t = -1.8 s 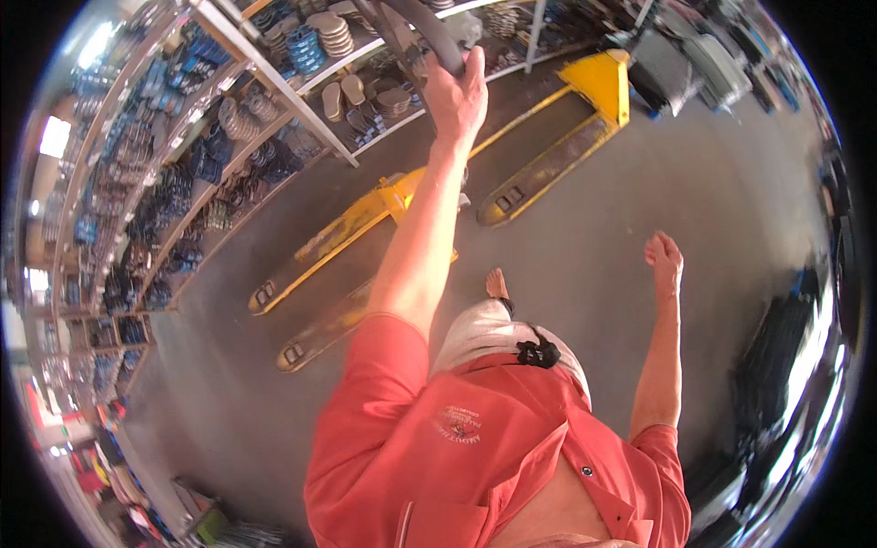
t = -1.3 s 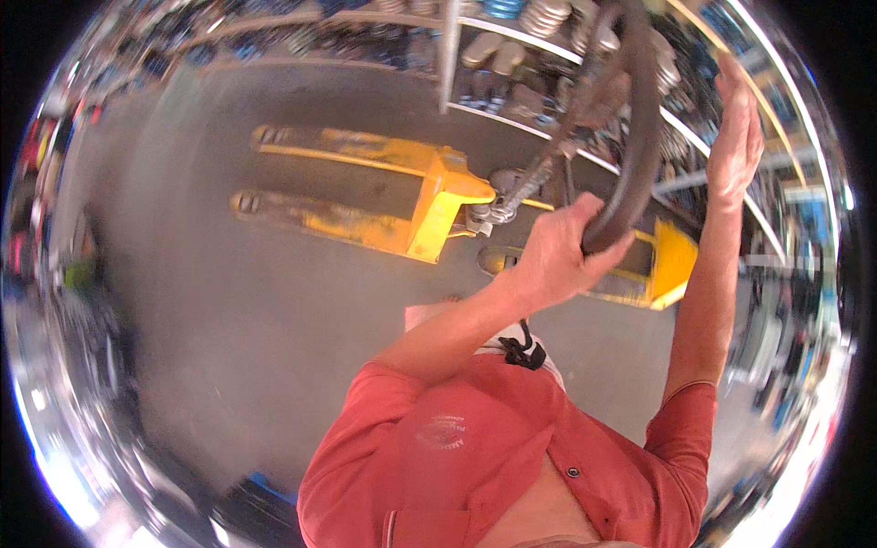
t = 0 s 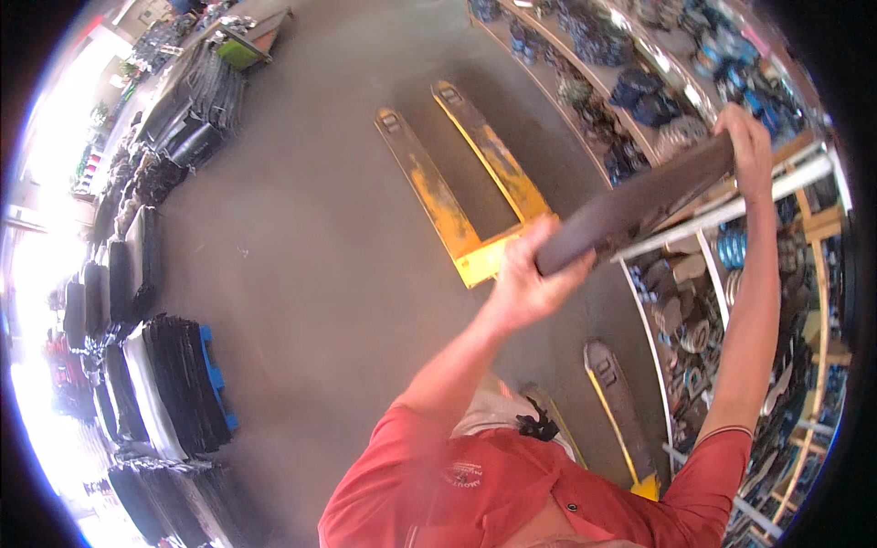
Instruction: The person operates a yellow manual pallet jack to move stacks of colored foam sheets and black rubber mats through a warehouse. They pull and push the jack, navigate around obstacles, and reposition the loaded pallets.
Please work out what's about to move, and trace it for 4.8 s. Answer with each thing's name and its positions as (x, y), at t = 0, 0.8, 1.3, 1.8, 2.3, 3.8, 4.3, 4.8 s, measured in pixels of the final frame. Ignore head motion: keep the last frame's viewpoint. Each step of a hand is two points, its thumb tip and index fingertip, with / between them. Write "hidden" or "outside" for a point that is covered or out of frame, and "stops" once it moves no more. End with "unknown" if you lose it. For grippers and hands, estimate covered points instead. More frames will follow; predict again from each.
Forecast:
yellow manual pallet jack: (491, 255) (394, 53) (340, 21) outside outside outside outside outside
left hand: (587, 255)/(573, 251) (320, 50)/(324, 56) outside outside outside outside outside outside
right hand: (731, 117)/(732, 133) outside outside outside outside outside outside outside

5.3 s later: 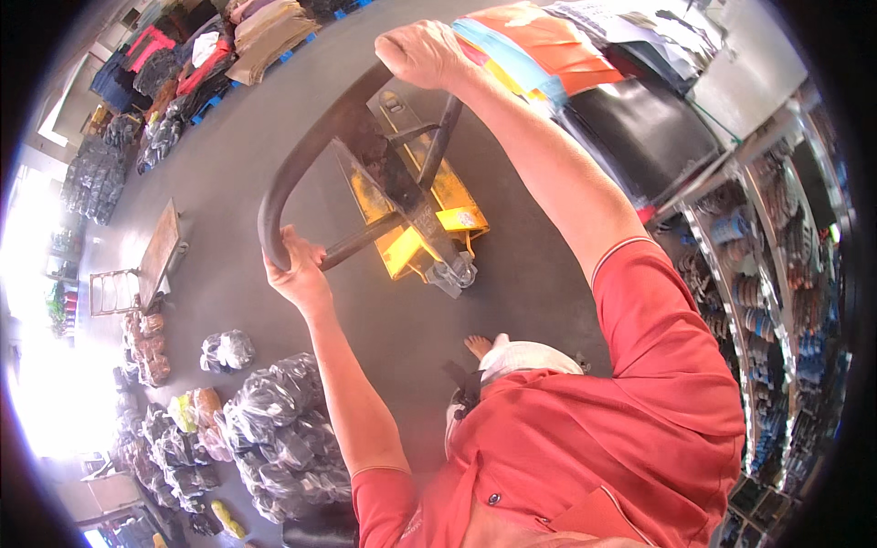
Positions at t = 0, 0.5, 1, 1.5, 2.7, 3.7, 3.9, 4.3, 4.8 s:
yellow manual pallet jack: (418, 242) (268, 127) (231, 87) (227, 61) outside outside outside outside outside
left hand: (288, 233)/(292, 230) (221, 122)/(222, 124) (195, 91)/(197, 93) (196, 63)/(199, 62) outside outside outside outside outside
right hand: (384, 51)/(398, 60) (281, 20)/(289, 21) (237, 21)/(243, 23) (227, 14)/(235, 18) outside outside outside outside outside

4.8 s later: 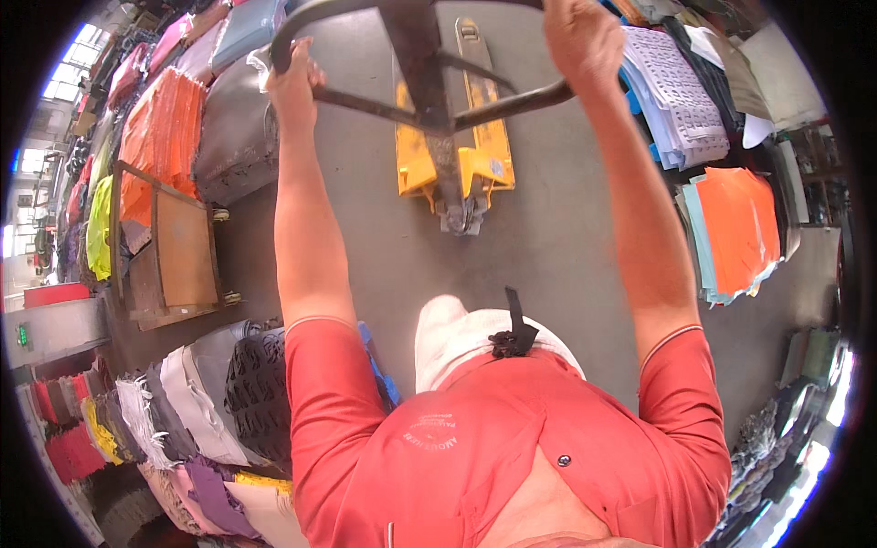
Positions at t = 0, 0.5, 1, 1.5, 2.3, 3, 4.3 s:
yellow manual pallet jack: (460, 166) (436, 3) outside outside outside outside outside
left hand: (306, 45)/(310, 43) outside outside outside outside outside outside
right hand: outside/(568, 4) outside outside outside outside outside unknown

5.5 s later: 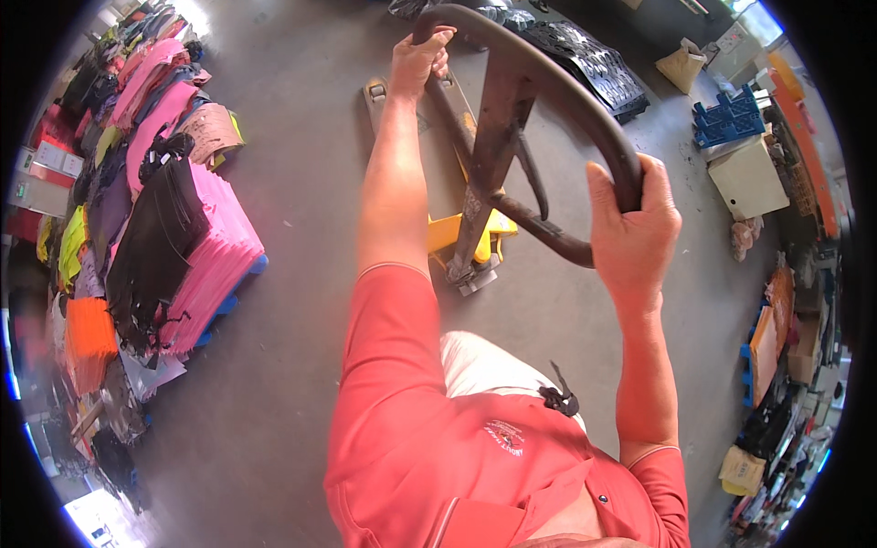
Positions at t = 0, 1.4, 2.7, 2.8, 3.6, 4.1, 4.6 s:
yellow manual pallet jack: (463, 230) (597, 44) outside outside outside outside (229, 3)
left hand: (451, 35)/(445, 32) outside outside outside (225, 5)/(228, 9) (179, 29)/(182, 32) (154, 38)/(155, 40)
right hand: (596, 168)/(619, 165) outside outside outside outside outside outside

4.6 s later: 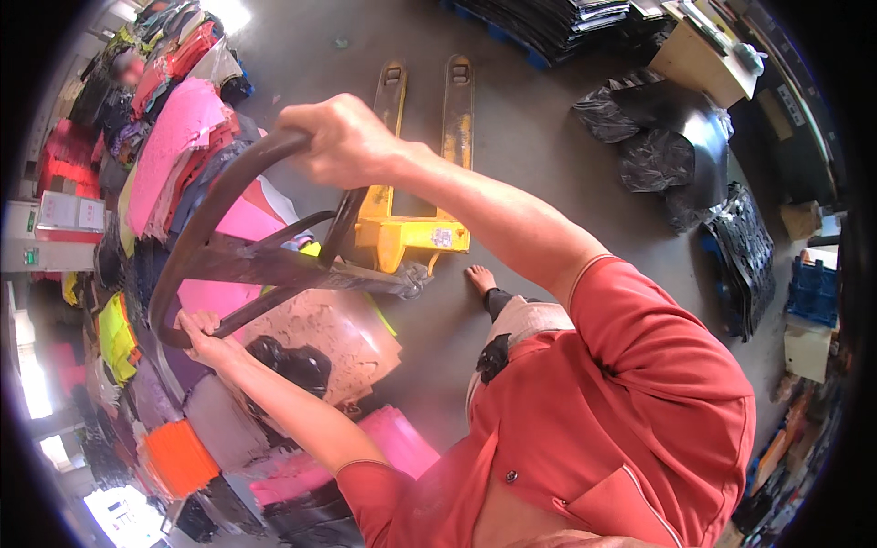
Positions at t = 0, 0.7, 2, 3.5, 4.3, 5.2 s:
yellow manual pallet jack: (408, 236) (299, 136) (265, 62) (249, 43) (243, 59) (263, 46)
left hand: (181, 315)/(188, 320) (135, 212)/(138, 220) (157, 88)/(160, 85) (186, 48)/(185, 52) (159, 76)/(157, 85) (184, 45)/(180, 53)
right hand: (297, 152)/(283, 139) (194, 87)/(192, 85) (185, 51)/(187, 43) (194, 37)/(196, 23) (156, 92)/(156, 85) (153, 80)/(157, 68)

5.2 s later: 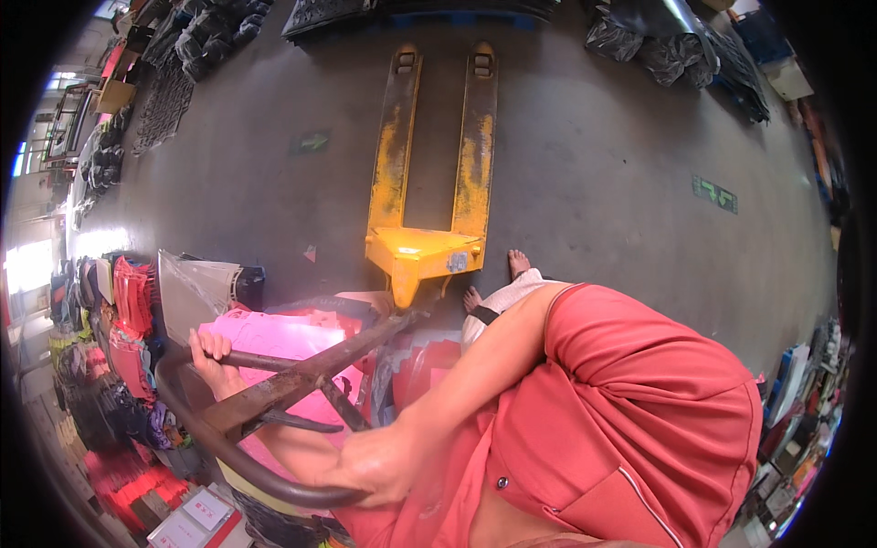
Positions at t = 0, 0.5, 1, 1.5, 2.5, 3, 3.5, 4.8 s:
yellow manual pallet jack: (421, 252) (395, 265) (384, 272) (403, 277) (405, 276) (464, 257) (493, 312) (507, 312)
left hand: (212, 363)/(225, 380) (196, 300)/(204, 313) (197, 295)/(207, 311) (248, 424)/(258, 421) (264, 436)/(289, 440) (318, 453)/(323, 454) (341, 479)/(317, 476) (445, 527)/(466, 523)
right hand: (366, 500)/(327, 485) (357, 516)/(317, 497) (356, 513)/(342, 502) (366, 393)/(343, 389) (325, 288)/(313, 287) (407, 342)/(397, 341) (481, 441)/(476, 443) (442, 416)/(434, 416)

